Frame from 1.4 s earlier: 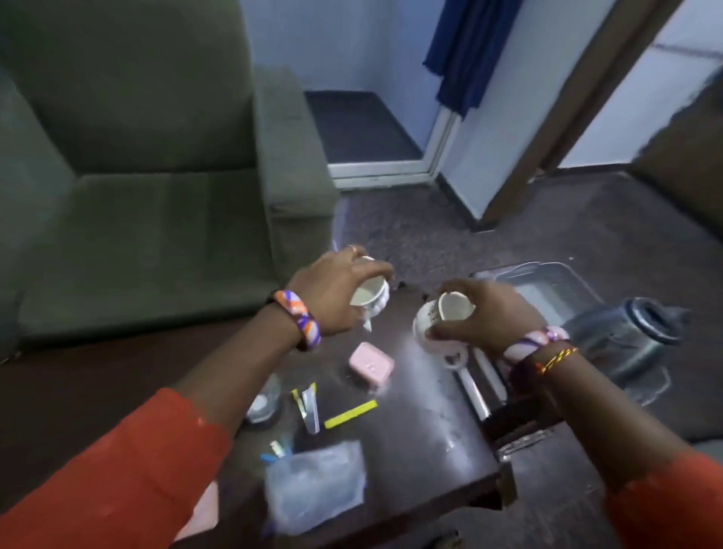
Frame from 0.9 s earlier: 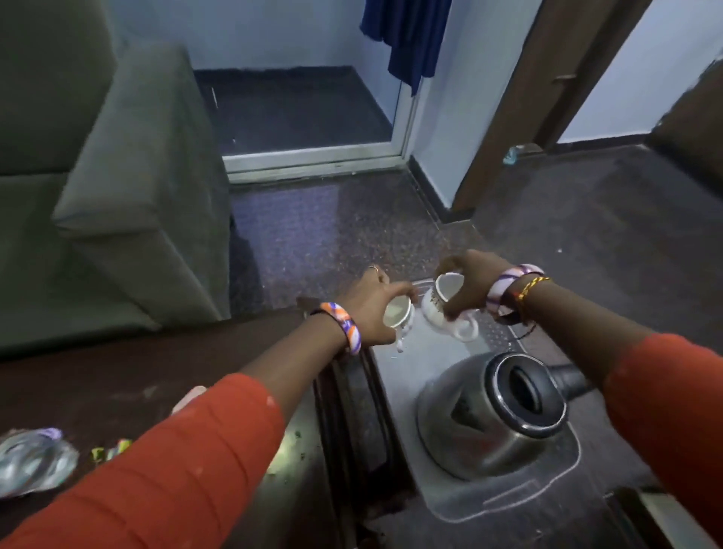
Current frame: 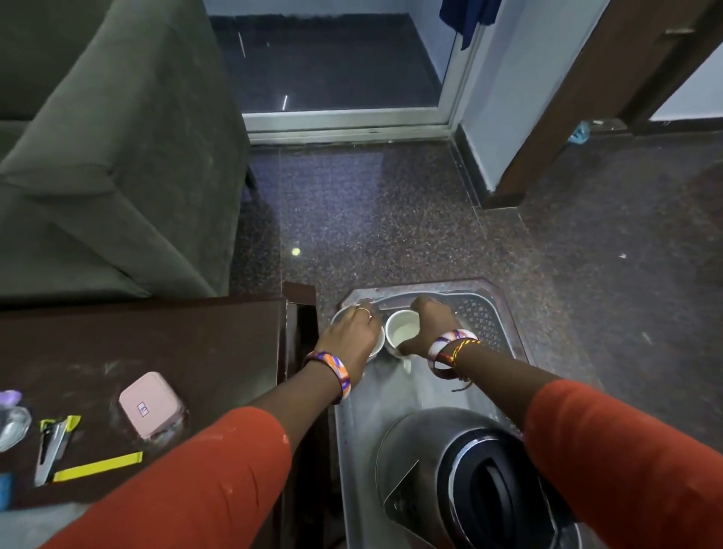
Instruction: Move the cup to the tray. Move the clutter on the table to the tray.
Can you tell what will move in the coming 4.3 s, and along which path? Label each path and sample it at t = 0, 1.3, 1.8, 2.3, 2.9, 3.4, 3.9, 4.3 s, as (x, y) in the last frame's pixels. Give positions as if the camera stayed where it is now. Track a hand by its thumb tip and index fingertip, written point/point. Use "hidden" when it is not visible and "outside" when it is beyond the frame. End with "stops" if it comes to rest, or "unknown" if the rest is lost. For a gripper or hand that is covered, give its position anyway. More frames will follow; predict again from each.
white cup: (364, 332) hidden hidden hidden hidden hidden (219, 369) (219, 369)
white cup: (402, 333) hidden hidden hidden hidden hidden (237, 370) (237, 370)
small cream bottle: hidden outside outside outside outside outside outside (258, 349)
clear plastic zip bag: (34, 524) (34, 524) (34, 524) outside (57, 534) (65, 535) stops
left hand: (356, 343)/(377, 307) outside outside outside outside outside outside (206, 350)/(214, 344)
right hand: (397, 351)/(413, 312) outside outside outside outside/(29, 535) outside outside (245, 353)/(259, 370)

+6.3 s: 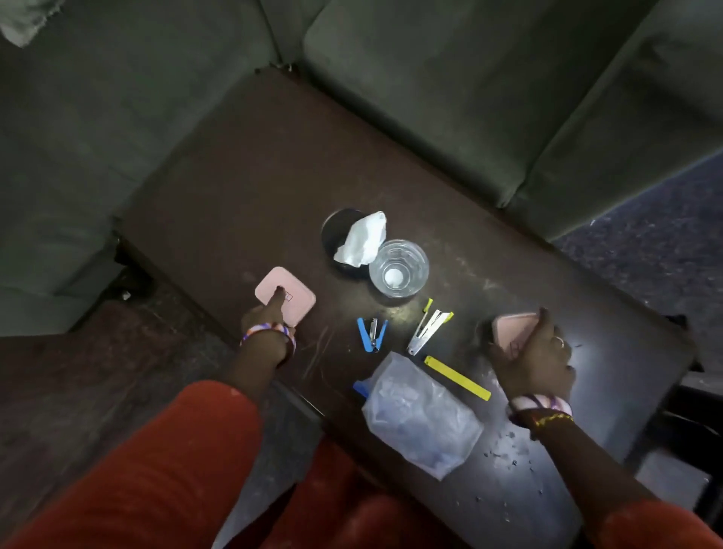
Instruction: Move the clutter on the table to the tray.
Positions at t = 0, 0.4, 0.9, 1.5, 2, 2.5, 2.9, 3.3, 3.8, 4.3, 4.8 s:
pink lidded box: hidden (295, 320) (285, 314) (489, 397) outside outside outside outside outside stops
pink lidded box: hidden (292, 299) (290, 329) (492, 371) outside outside outside outside outside stops

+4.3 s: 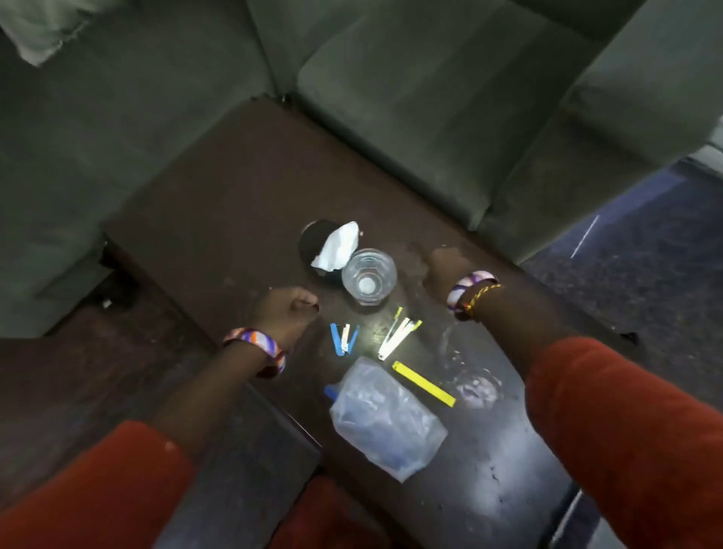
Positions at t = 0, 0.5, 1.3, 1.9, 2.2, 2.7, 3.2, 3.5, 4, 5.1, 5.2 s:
blue stapler: (343, 338) (343, 338) (343, 338) (343, 338) (343, 338) (343, 338) (343, 338) (349, 331) (364, 348) outside outside
yellow and silver stapler: (398, 334) (398, 334) (398, 334) (398, 334) (398, 334) (398, 334) (398, 334) (401, 330) (445, 341) outside outside
left hand: (318, 310)/(320, 307) (327, 334)/(330, 325) outside outside outside (664, 483)/(655, 473) (404, 343)/(383, 337) (358, 332)/(331, 324) (370, 351)/(360, 342) outside outside
right hand: (425, 278)/(415, 254) (389, 264)/(379, 266) outside outside outside outside (462, 380)/(453, 365) (382, 339)/(400, 301) (443, 353)/(450, 325) outside outside

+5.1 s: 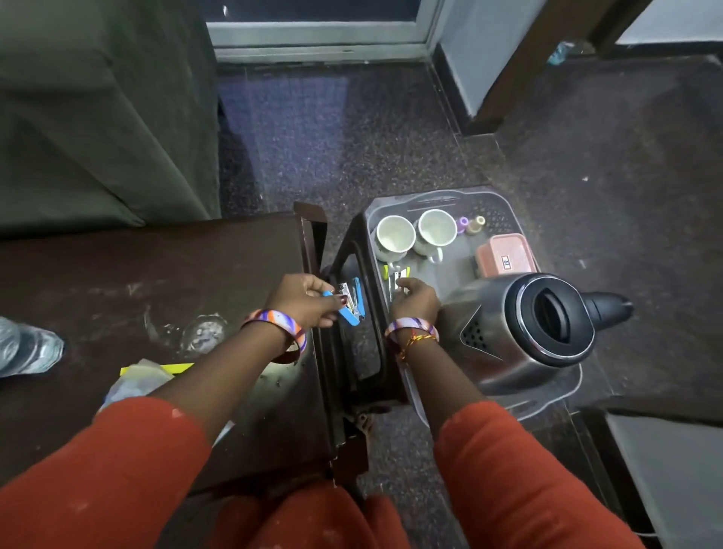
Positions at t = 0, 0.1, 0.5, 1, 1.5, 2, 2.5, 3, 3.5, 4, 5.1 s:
blue stapler: (349, 301) (351, 300) (391, 278) (400, 284) (393, 290) stops
long yellow clip: (164, 369) (164, 369) (164, 369) (164, 369) (164, 369) (168, 350) (346, 190) (533, 247) (516, 263) stops
clear plastic zip bag: (145, 391) (145, 391) (145, 391) (145, 391) (145, 391) (145, 391) (145, 391) (145, 391) (145, 391) (145, 391) (193, 279)
left hand: (342, 299)/(336, 296) (347, 295)/(341, 296) (383, 275)/(378, 268) (295, 314)/(296, 314) (79, 402)/(83, 395) (93, 405)/(100, 394) (349, 227)/(354, 221) (484, 234)/(483, 238) (449, 240)/(454, 240) (134, 321)/(125, 310) (175, 276)/(160, 277)
right hand: (407, 293)/(398, 281) (398, 285)/(392, 278) (404, 292)/(402, 266) (403, 294)/(408, 281) (207, 381)/(187, 353) (195, 353)/(198, 341) (374, 211)/(377, 208) (553, 270)/(561, 271) (544, 261)/(552, 252) (256, 264)/(267, 263) (218, 275)/(237, 251)

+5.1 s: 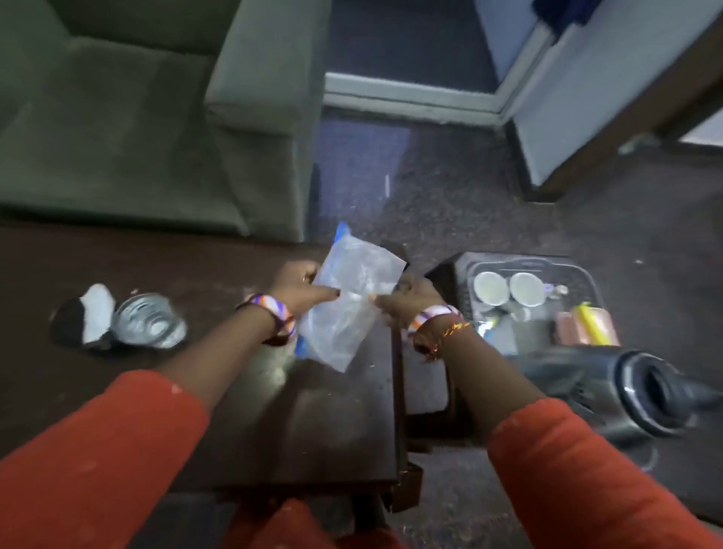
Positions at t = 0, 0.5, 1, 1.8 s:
clear plastic zip bag: (348, 298) (597, 292) (552, 326) (554, 340)
left hand: (343, 294)/(332, 292) (586, 300)/(580, 264) (537, 344)/(533, 317) (545, 354)/(534, 316)
right hand: (367, 298)/(377, 281) (632, 274)/(617, 258) (581, 316)/(557, 310) (591, 333)/(549, 328)

